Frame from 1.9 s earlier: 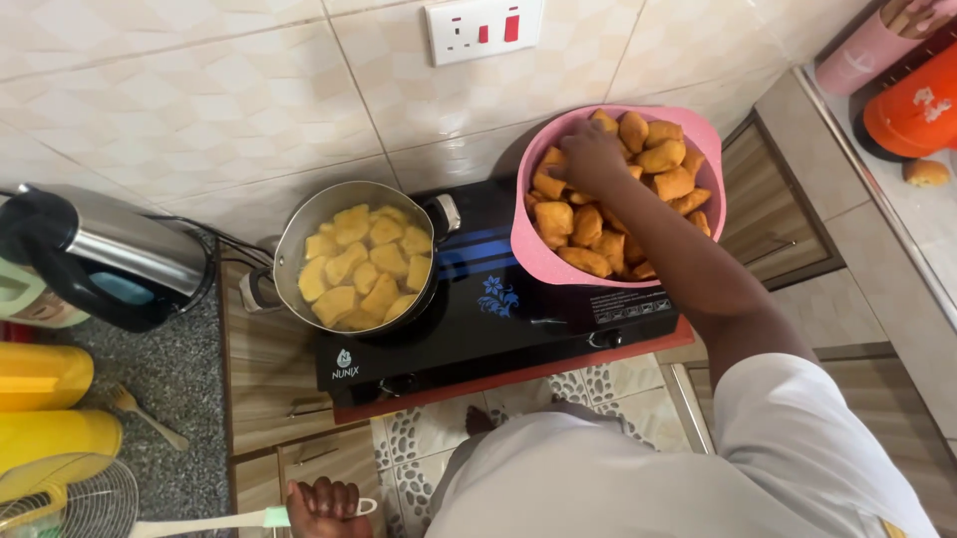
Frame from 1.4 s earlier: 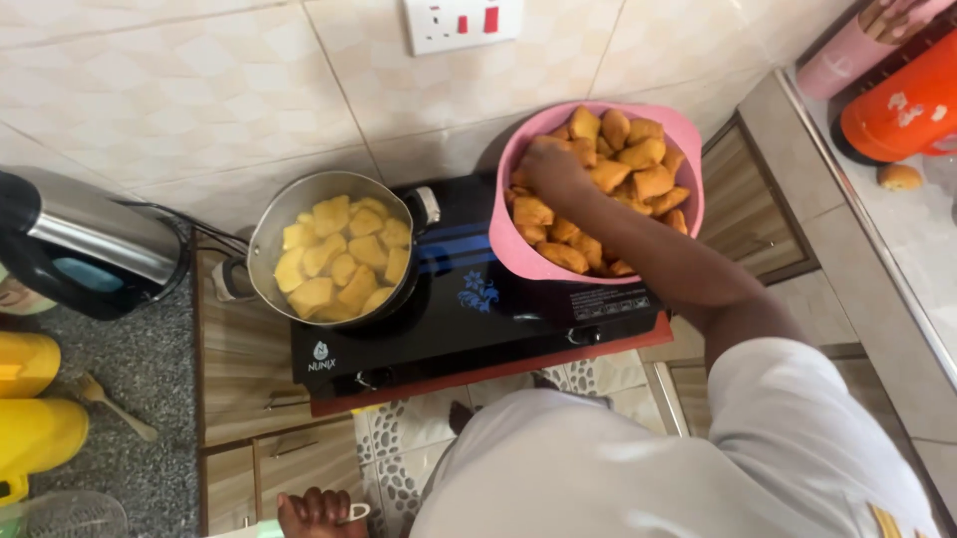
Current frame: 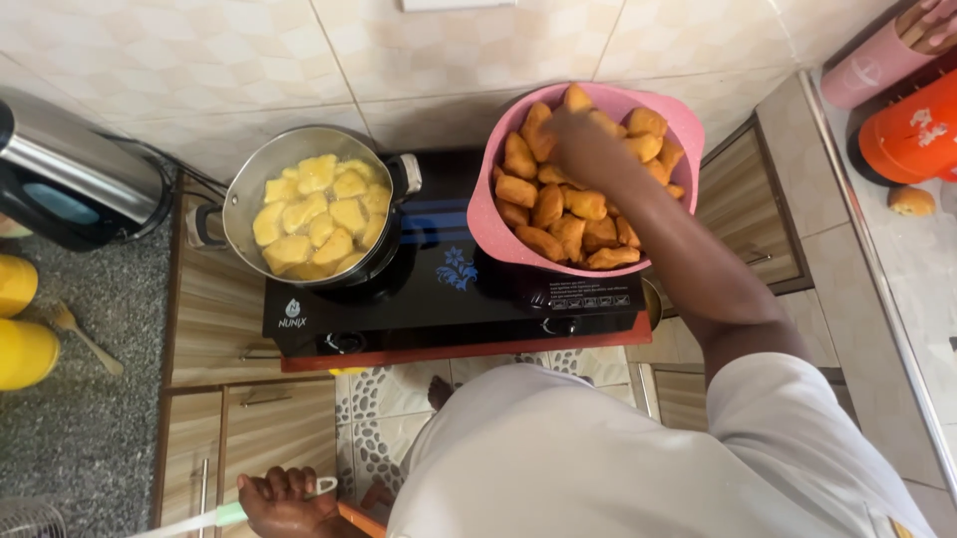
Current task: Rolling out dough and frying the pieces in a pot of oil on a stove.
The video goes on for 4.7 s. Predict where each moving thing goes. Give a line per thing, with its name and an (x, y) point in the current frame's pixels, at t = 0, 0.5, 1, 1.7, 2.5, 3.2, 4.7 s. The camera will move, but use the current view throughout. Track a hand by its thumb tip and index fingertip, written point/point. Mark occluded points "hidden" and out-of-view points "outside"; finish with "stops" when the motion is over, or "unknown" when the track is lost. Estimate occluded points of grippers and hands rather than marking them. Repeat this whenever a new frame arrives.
wire skimmer with mint-green grip: (149, 532) outside (149, 513) (141, 487) (179, 479) (170, 513) (188, 501)
square fried dough piece: (516, 190) (529, 187) (525, 145) (533, 168) stops
left hand: (243, 477)/(271, 496) (246, 474)/(273, 493) (254, 465)/(279, 482) (272, 437)/(296, 460) (305, 432)/(328, 455) (301, 449)/(328, 470) (290, 447)/(315, 468)
right hand: (566, 159)/(548, 141) (547, 158)/(526, 158) (544, 187)/(516, 173) (625, 254)/(603, 235) (570, 296)/(571, 233) (639, 106)/(639, 98) (711, 138)/(707, 118)

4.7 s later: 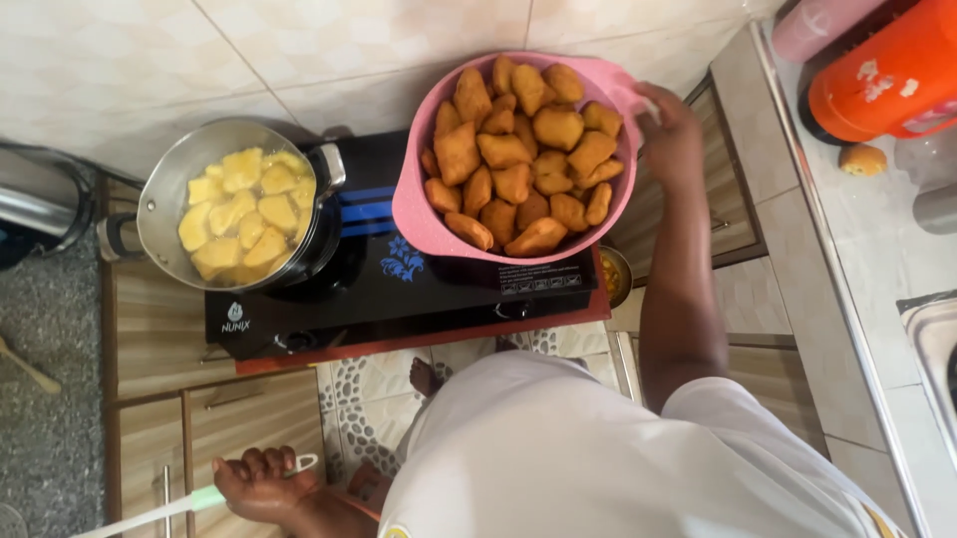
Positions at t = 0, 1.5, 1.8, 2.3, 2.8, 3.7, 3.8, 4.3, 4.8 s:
wire skimmer with mint-green grip: (105, 529) outside outside outside outside (104, 535) (119, 527) (128, 515) (119, 492)
oblong fried dough piece: (537, 236) (537, 236) (537, 236) (537, 236) (537, 236) (537, 236) (537, 236) (566, 241) (555, 241)
left hand: (219, 462)/(248, 481) (215, 504)/(243, 519) outside (192, 487)/(219, 506) (197, 458)/(223, 469) (196, 473)/(220, 480) (192, 469)/(218, 478) (197, 459)/(225, 471) (212, 442)/(237, 452)
right hand: (636, 112)/(632, 90) (510, 128)/(496, 115) (533, 123)/(529, 126) (571, 138)/(572, 112) (495, 166)/(520, 143) (524, 203)/(524, 167) (539, 212)/(537, 180) (588, 237)/(586, 231) (568, 238)/(576, 234)

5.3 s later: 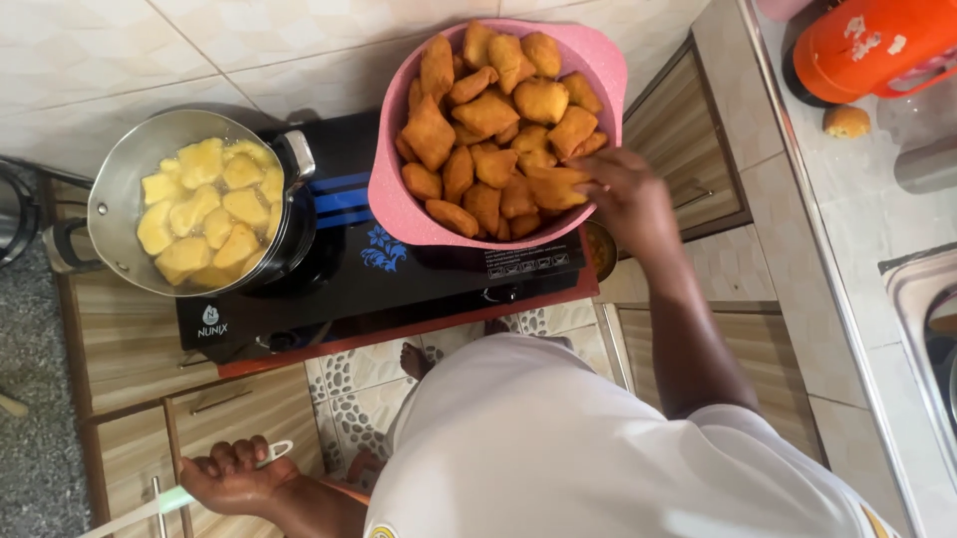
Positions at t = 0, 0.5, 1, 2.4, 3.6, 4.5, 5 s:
wire skimmer with mint-green grip: (120, 522) (167, 515) (163, 491) outside outside (129, 529) (110, 515)
oblong fried dough piece: (556, 187) (549, 219) (531, 217) (526, 234) (522, 227) stops
narrow fried dough piece: hidden hidden hidden (402, 156) (402, 156) (388, 138) (379, 125)
left hand: (184, 468)/(215, 476) (180, 483)/(214, 495) (177, 462)/(210, 474) (188, 488)/(218, 493) (175, 520)/(209, 524) (143, 495)/(174, 499) (177, 459)/(199, 473)
right hand: (575, 190)/(572, 166) (575, 222)/(569, 205) (557, 216)/(559, 204) (546, 233)/(538, 214) (484, 171)/(503, 91) (392, 121)/(394, 79) (397, 111)/(400, 97)

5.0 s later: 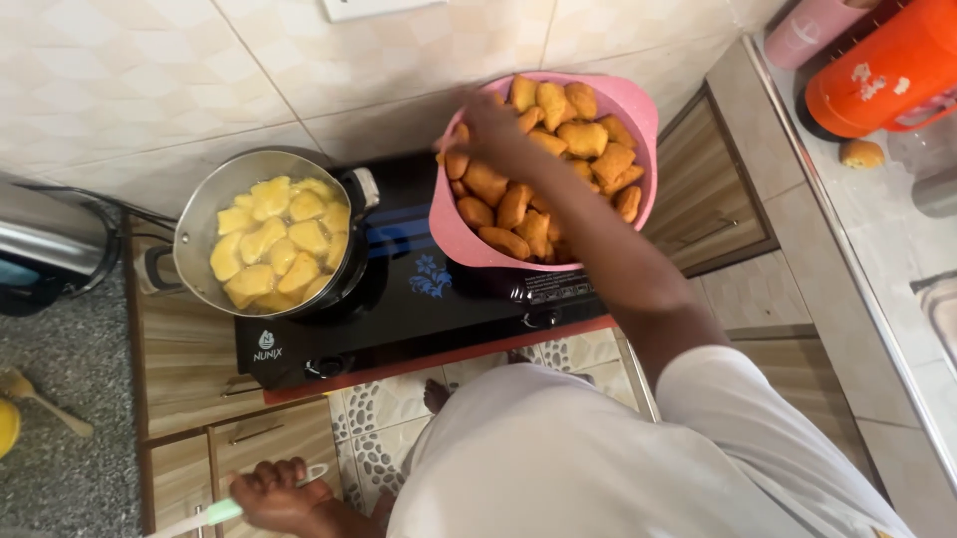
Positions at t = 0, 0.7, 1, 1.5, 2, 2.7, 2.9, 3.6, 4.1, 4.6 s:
wire skimmer with mint-green grip: (179, 526) (232, 191) (206, 243) (135, 406) (99, 439) (88, 428) (96, 414) (110, 414) (115, 402) (112, 415)
pink pot of fried dough: (544, 170) (521, 176) (521, 176) (540, 173) stops
oblong fried dough piece: (590, 240) (590, 240) (590, 240) (590, 240) (590, 240) (582, 246) (582, 245) (567, 246) (572, 249) (587, 242)
left hand: (240, 473)/(261, 488) (409, 265)/(414, 256) (406, 275)/(404, 257) (325, 369)/(327, 351) (284, 390)/(292, 375) (265, 387)/(276, 373) (271, 377)/(282, 365) (283, 376)/(291, 365) (292, 370)/(300, 358) (291, 378)/(299, 365)
right hand: (462, 146)/(463, 134) (616, 109)/(622, 120) (629, 97)/(628, 105) (483, 285)/(500, 219) (495, 226)/(509, 197) (581, 257)/(568, 233) (589, 252)/(577, 231) (574, 258)/(566, 234) (586, 250)/(580, 241) (613, 237)/(594, 218)

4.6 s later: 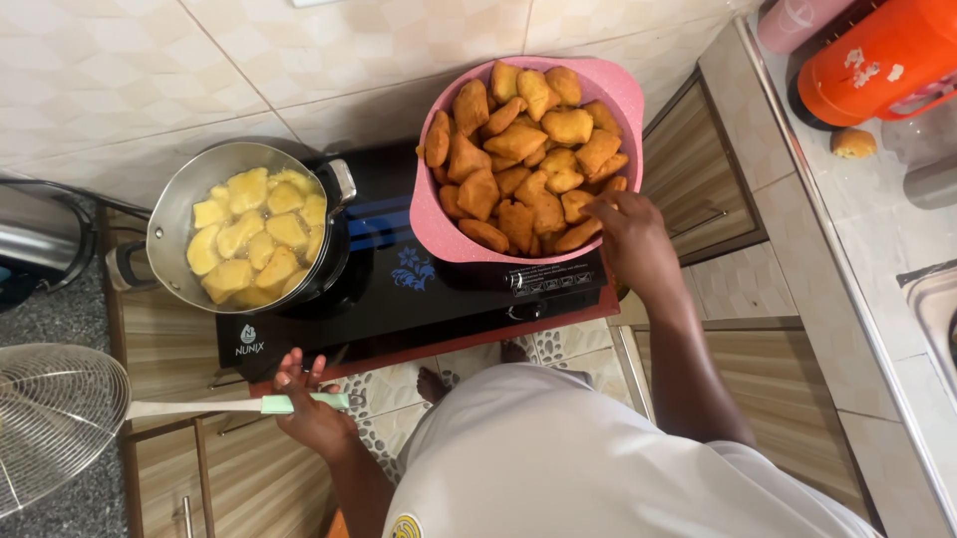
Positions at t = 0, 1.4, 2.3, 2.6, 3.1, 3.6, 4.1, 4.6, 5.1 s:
wire skimmer with mint-green grip: (97, 415) (78, 439) (181, 464) (166, 458) (172, 243) (493, 149) (820, 189) (861, 263) (851, 272)
oblong fried dough piece: (577, 235) (553, 240) stops
left hand: (280, 374)/(288, 360) (287, 386)/(289, 374) (329, 425)/(336, 402) (319, 426)/(323, 408) (325, 361)/(321, 326) (421, 408)/(425, 365) (490, 407)/(470, 380) (530, 407)/(509, 380) (525, 405)/(505, 376)
right hand: (604, 228)/(585, 209) (580, 254)/(560, 241) (562, 254)/(562, 194) (566, 209)/(575, 204) (359, 417)/(337, 359) (523, 349)/(542, 353) (805, 357)/(829, 366) (892, 394)/(912, 423) (909, 399)/outside

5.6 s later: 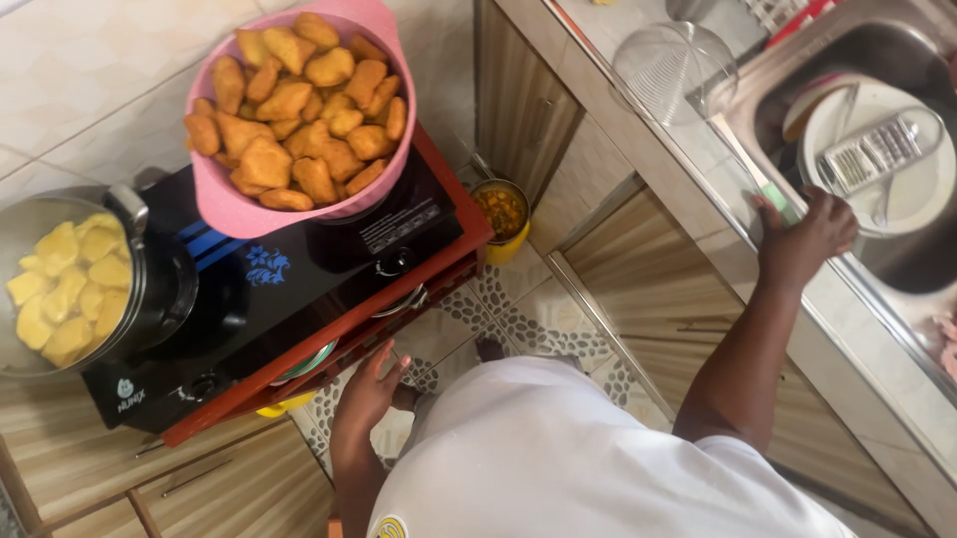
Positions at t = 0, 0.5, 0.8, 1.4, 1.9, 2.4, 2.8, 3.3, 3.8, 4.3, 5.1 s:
left hand: (405, 356)/(391, 340) (390, 380)/(373, 366) (360, 424)/(350, 409) (342, 506)/(344, 492) (340, 496)/(336, 487) (301, 477)/(304, 467) (155, 415)/(156, 404) (11, 519)/(3, 525) outside outside outside
right hand: (759, 199)/(806, 193) (633, 185)/(632, 185) (431, 326)/(410, 320) (233, 324)/(236, 321) (220, 137)/(212, 139) (133, 259)/(122, 254) (140, 414)/(132, 402) (123, 374)/(123, 367) (120, 402)/(126, 395) (193, 129)/(204, 125) (203, 119)/(221, 123)

